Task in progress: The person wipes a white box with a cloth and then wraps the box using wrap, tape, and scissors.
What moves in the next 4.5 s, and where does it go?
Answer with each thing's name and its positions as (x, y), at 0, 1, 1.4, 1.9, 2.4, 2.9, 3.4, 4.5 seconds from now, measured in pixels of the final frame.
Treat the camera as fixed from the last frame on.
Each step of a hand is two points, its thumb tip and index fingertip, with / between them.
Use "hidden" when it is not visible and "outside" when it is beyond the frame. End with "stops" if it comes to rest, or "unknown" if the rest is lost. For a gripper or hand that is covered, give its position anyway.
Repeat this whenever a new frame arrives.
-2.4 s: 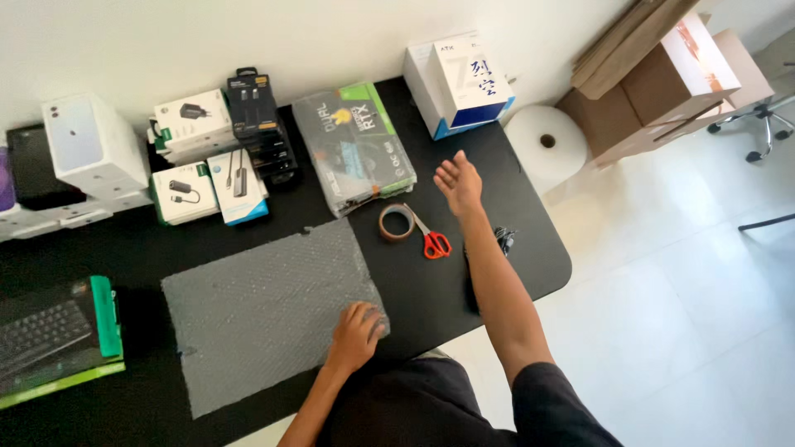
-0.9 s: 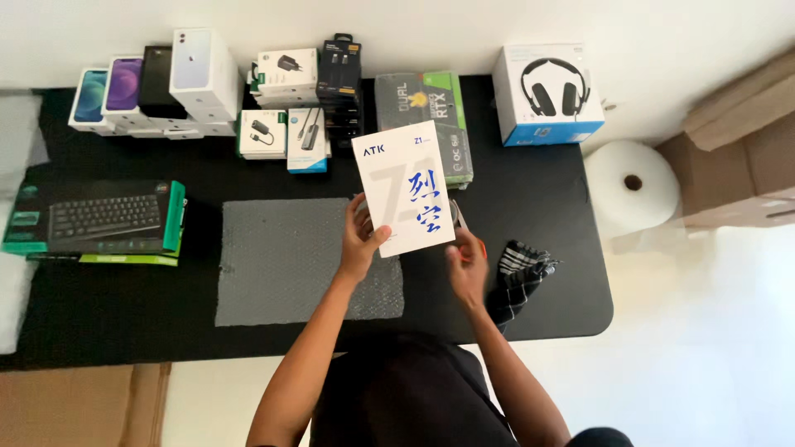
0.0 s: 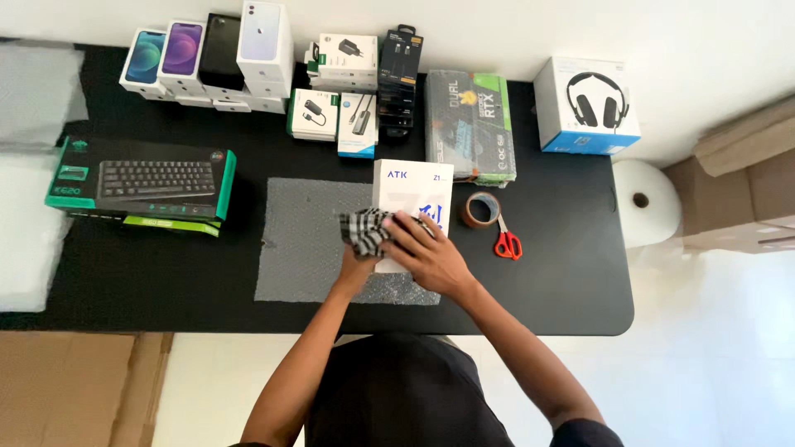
white ATK box: (412, 205) (491, 235) (479, 229) (434, 247) (435, 212) (437, 226) (462, 242) (471, 234)
black and white checked cloth: (373, 231) (504, 229) (486, 219) (504, 263) (457, 269) (476, 231) (513, 265) (537, 274)
left hand: (392, 246)/(381, 225) (471, 253)/(461, 219) (461, 248)/(453, 215) (401, 257)/(412, 220) (408, 225)/(387, 216) (433, 243)/(404, 216) (445, 264)/(428, 211) (448, 226)/(424, 221)
right hand: (399, 256)/(380, 244) (482, 273)/(492, 246) (472, 261)/(477, 234) (472, 251)/(467, 223) (461, 229)/(466, 225) (471, 227)/(474, 205) (487, 192)/(479, 211) (539, 251)/(557, 248)

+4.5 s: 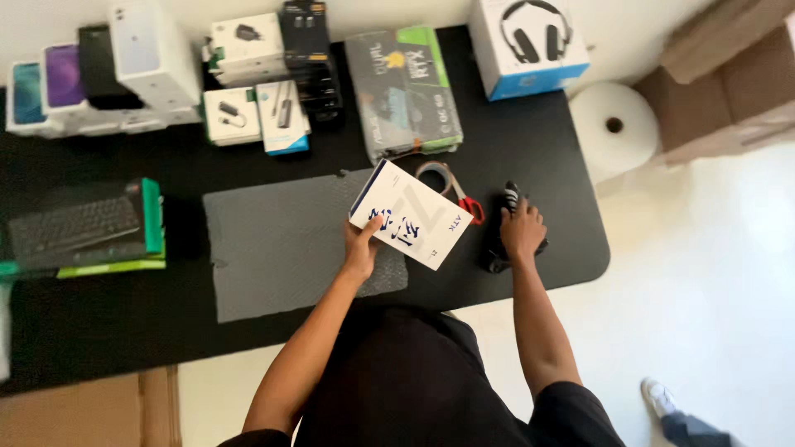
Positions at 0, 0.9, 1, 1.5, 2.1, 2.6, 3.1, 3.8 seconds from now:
white ATK box: (411, 215) (337, 218) (343, 222) (339, 229) (346, 228) stops
bubble wrap sheet: (304, 246) (304, 246) (304, 246) (314, 237) (347, 230) (355, 226) stops
left hand: (391, 208)/(369, 206) (323, 275)/(310, 274) (296, 279)/(279, 276) (247, 284)/(216, 282) (330, 252)/(329, 242) (352, 238)/(328, 214) (346, 297)/(346, 297) (378, 250)/(371, 225)
right hand: (504, 208)/(522, 200) (371, 197)/(384, 190) (371, 194)/(380, 188) (361, 196)/(365, 200) (395, 196)/(397, 199) (382, 221)/(393, 219) (393, 235)/(390, 240) (386, 233)/(385, 230)

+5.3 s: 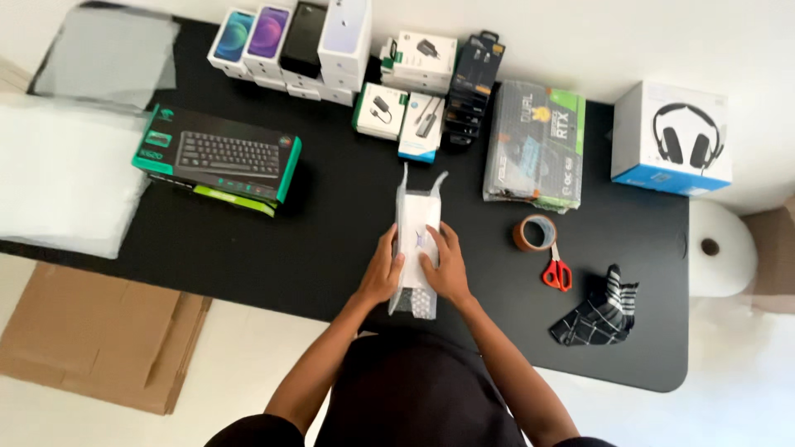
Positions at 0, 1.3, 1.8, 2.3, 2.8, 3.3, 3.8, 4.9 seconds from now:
white ATK box: (419, 238) (423, 240) (424, 237) (436, 237) (432, 234) (434, 238) (436, 249) (438, 253)
bubble wrap sheet: (417, 245) (422, 244) (419, 244) (427, 246) (424, 245) (426, 246) (431, 249) (436, 259)
left hand: (401, 253)/(398, 226) (421, 265)/(416, 230) (414, 268)/(414, 231) (435, 270)/(435, 237) (434, 270)/(439, 241) (435, 270)/(438, 243) (413, 252)/(397, 237) (419, 267)/(401, 241)
right hand: (424, 254)/(428, 227) (456, 198)/(453, 174) (459, 169)/(460, 167) (434, 237)/(441, 240) (444, 236)/(446, 239) (442, 231)/(444, 235) (448, 236)/(464, 244) (456, 266)/(458, 260)

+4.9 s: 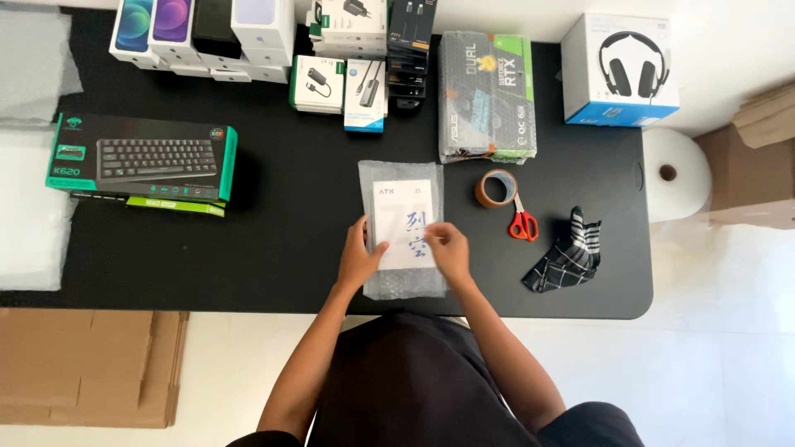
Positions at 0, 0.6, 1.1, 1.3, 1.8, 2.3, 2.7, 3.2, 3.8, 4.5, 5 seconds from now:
bubble wrap sheet: (404, 230) (401, 231) (387, 230) (377, 231) (350, 232) (358, 233) stops
brown tape roll: (497, 189) (497, 189) (497, 189) (497, 189) (497, 189) (497, 189) (481, 201) (455, 175) (437, 166) (433, 171) (433, 176)
left hand: (388, 241)/(366, 218) (371, 252)/(358, 232) (306, 204)/(289, 192) (357, 207)/(356, 193) (347, 230)/(335, 230) (420, 223)/(411, 202) (461, 221)/(471, 187) (463, 204)/(446, 194) (448, 196)/(435, 191) stops
right hand: (424, 233)/(426, 227) (421, 239)/(427, 237) (333, 247)/(329, 236) (442, 219)/(440, 210) (420, 234)/(430, 223) (491, 214)/(500, 193) (499, 204)/(493, 200) (460, 192)/(476, 166) (458, 175)/(458, 173) (453, 172)/(457, 165) (448, 173)/(457, 180)

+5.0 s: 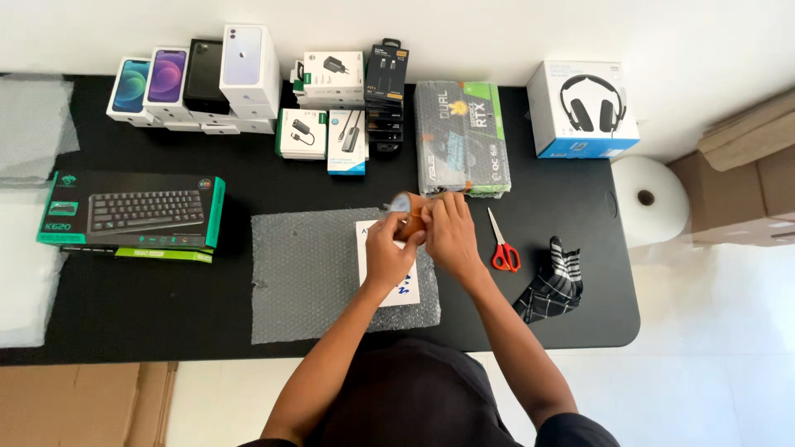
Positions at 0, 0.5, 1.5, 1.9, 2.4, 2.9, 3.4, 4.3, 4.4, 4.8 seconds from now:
brown tape roll: (409, 216) (405, 222) (392, 246) (390, 237) (392, 249) (390, 249) (392, 249) stops
red-handled scissors: (502, 247) (502, 247) (502, 247) (502, 247) (502, 247) (503, 247) (482, 239) (435, 234) stops
left hand: (423, 232)/(412, 224) (418, 232)/(406, 221) (401, 241)/(391, 226) (399, 239)/(394, 224) (393, 229)/(391, 230) (391, 238)/(388, 230) (390, 243)/(387, 229) (397, 241)/(392, 232) (401, 250)/(394, 232) (404, 254)/(388, 222)
right hand: (423, 213)/(432, 219) (417, 212)/(420, 214) (397, 226)/(398, 226) (394, 224)/(395, 224) (400, 223)/(394, 213) (506, 266)/(516, 261) (489, 258)/(487, 243) (450, 246)/(439, 228) (450, 245)/(439, 230) (454, 252)/(446, 234)

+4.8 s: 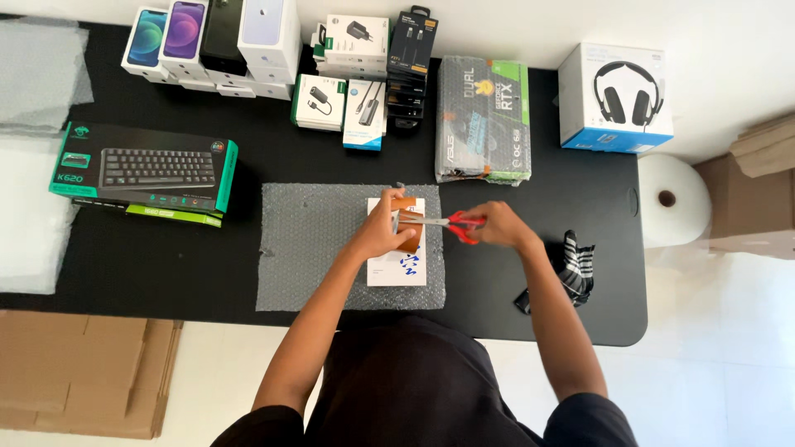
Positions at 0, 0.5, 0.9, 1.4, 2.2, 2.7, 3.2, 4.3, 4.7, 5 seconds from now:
brown tape roll: (407, 232) (406, 238) (406, 238) (407, 237) (382, 226) (386, 222) (388, 222) (388, 230) (412, 227) (408, 230)
red-handled scissors: (451, 222) (499, 217) (497, 239) stops
cut strip of brown tape: (404, 202) (402, 200) (407, 202) (408, 201) (443, 197) (423, 208) (429, 214) (396, 206) (377, 195) (378, 199)
left hand: (415, 234)/(401, 200) (410, 242)/(397, 199) (411, 248)/(402, 202) (413, 245)/(404, 199) (404, 253)/(422, 211) (406, 228)/(414, 208) (409, 229)/(423, 215) (410, 243)/(391, 204) (412, 237)/(368, 202) (409, 239)/(366, 205)
right hand: (466, 236)/(459, 218) (501, 235)/(509, 221) (498, 256)/(506, 245) (412, 200)/(416, 197) (453, 192)/(451, 196) (429, 212)/(429, 217) (434, 216)/(433, 222) (450, 238)/(457, 230) (422, 240)/(430, 214) (419, 238)/(423, 229)

